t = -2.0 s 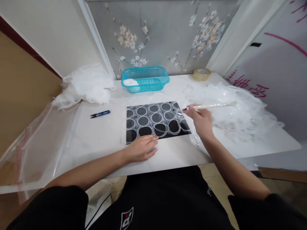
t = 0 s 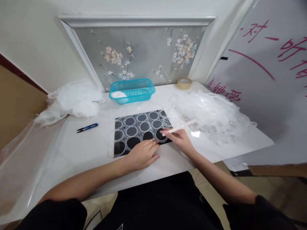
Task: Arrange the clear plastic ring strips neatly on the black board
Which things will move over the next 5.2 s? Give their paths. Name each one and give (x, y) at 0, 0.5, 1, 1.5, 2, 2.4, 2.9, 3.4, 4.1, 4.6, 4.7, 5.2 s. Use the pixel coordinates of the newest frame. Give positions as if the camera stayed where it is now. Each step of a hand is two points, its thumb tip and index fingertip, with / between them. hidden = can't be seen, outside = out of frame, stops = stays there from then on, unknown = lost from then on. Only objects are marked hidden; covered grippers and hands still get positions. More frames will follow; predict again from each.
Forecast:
white-handled craft knife: (178, 128) (167, 135) (202, 110) (208, 115) (191, 127) (182, 130) (228, 100) (168, 109) (164, 97) (163, 97) (163, 97) (163, 100)
bunch of clear plastic rings: hidden hidden hidden (190, 126) hidden hidden hidden (159, 128) (133, 117) (130, 117) (128, 118) (127, 120)
left hand: (160, 156)/(160, 146) (161, 157)/(160, 148) (160, 158)/(160, 148) (166, 150)/(166, 138) (172, 154)/(170, 141) (172, 153)/(171, 141) (171, 153)/(172, 140) (154, 123)/(158, 114) (119, 108)/(126, 101) (109, 109)/(122, 100) (107, 110)/(122, 100) (108, 112)/(122, 99)
right hand: (165, 132)/(162, 133) (162, 135)/(161, 139) (183, 112)/(178, 115) (195, 111)/(192, 114) (176, 129)/(172, 131) (174, 132)/(172, 134) (203, 101)/(201, 103) (165, 104)/(163, 109) (161, 86)/(161, 94) (163, 90)/(164, 96) (166, 90)/(166, 97) (164, 93)/(166, 105)

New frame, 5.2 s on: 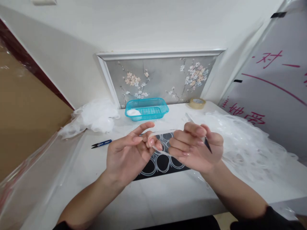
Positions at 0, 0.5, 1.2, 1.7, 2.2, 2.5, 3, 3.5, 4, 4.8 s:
white-handled craft knife: (201, 133) (190, 136) (188, 127) (192, 129) (151, 145) (143, 148) (139, 172) (159, 150) (158, 148) (170, 149)
bunch of clear plastic rings: (160, 149) (167, 156) (133, 111) (135, 112) hidden hidden hidden hidden hidden hidden
left hand: (141, 139)/(153, 125) (168, 160)/(173, 166) (137, 105)/(134, 108) (138, 107)/(136, 109) (138, 187)/(137, 170) (136, 189)/(135, 172) (136, 188)/(137, 172) (141, 191)/(140, 172) (152, 185)/(146, 168) (156, 182)/(153, 165)
right hand: (203, 127)/(204, 138) (192, 155)/(189, 166) (181, 130)/(180, 134) (178, 133)/(175, 134) (137, 153)/(137, 155) (130, 158)/(131, 161) (131, 165)/(128, 168) (147, 154)/(146, 157) (147, 155)/(146, 157) (159, 149)/(158, 151)

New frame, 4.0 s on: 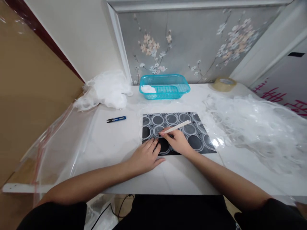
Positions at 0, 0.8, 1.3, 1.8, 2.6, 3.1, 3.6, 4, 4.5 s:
white-handled craft knife: (175, 128) (189, 130) (189, 129) (189, 126) (190, 126) (179, 142) (237, 121) (235, 126) (211, 124)
bunch of clear plastic rings: hidden (170, 131) (173, 127) hidden hidden hidden (206, 120) (210, 121) (190, 125)
left hand: (166, 160)/(160, 145) (170, 158)/(167, 143) (179, 154)/(174, 141) (178, 153)/(174, 141) (179, 153)/(175, 141) (179, 154)/(176, 140) (179, 153)/(175, 141) (193, 156)/(187, 137) (192, 154)/(187, 137)
right hand: (162, 133)/(161, 135) (177, 129)/(174, 131) (177, 129)/(173, 130) (175, 130)/(173, 131) (176, 130)/(173, 132) (175, 137)/(169, 137) (215, 115)/(208, 116) (210, 118)/(203, 118) (194, 126)/(190, 128)

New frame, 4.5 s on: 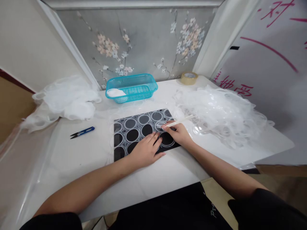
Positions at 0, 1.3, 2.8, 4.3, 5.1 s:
white-handled craft knife: (177, 121) (186, 119) (184, 120) (174, 124) (173, 118)
bunch of clear plastic rings: (161, 126) (171, 120) hidden hidden hidden
left hand: (166, 154)/(161, 138) (182, 150)/(172, 131) (179, 152)/(173, 133) (171, 158)/(162, 136) (160, 165)/(154, 140)
right hand: (163, 126)/(161, 129) (175, 121)/(172, 123) (174, 122)/(171, 125) (161, 127)/(159, 129) (163, 120)/(159, 122)

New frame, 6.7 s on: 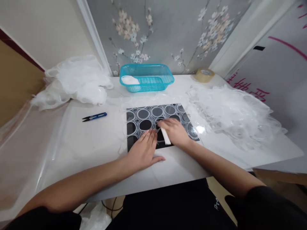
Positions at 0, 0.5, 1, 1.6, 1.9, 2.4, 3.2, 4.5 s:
white-handled craft knife: (165, 135) (168, 116) (160, 125) (151, 151) (192, 105) (146, 125) (145, 134) (218, 78)
left hand: (165, 159)/(156, 134) (155, 160)/(145, 134) (151, 163)/(142, 137) (151, 162)/(142, 137) (150, 163)/(142, 137) (150, 165)/(137, 143) (150, 167)/(137, 144) (174, 95)/(172, 82)
right hand: (164, 125)/(160, 124) (154, 120)/(152, 123) (143, 130)/(141, 133) (143, 138)/(138, 136) (172, 103)/(167, 102) (129, 133)/(127, 135) (132, 139)/(126, 140) (201, 80)/(190, 82)

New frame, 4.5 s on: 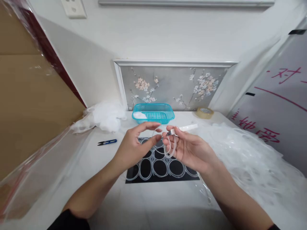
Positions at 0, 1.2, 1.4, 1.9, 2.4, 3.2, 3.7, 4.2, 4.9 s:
white-handled craft knife: (183, 129) (177, 135) (178, 136) (183, 133) (195, 127) (182, 124) (184, 132) (192, 137) (194, 138)
bunch of clear plastic rings: (169, 146) (166, 156) (167, 155) (170, 157) (176, 148) (160, 141) (139, 124) (140, 114) (144, 116)
left hand: (161, 135)/(160, 127) (153, 137)/(153, 147) (155, 138)/(154, 147) (177, 149)/(172, 153) (157, 130)/(155, 140) (158, 138)/(164, 148) (145, 120)/(147, 122) (143, 113)/(139, 114) (144, 116)/(142, 118)
right hand: (174, 129)/(168, 129) (173, 132)/(172, 133) (174, 131)/(174, 134) (178, 127)/(179, 131) (190, 121)/(187, 122) (175, 125)/(169, 127) (172, 132)/(169, 133) (181, 137)/(177, 138) (182, 138)/(178, 139)

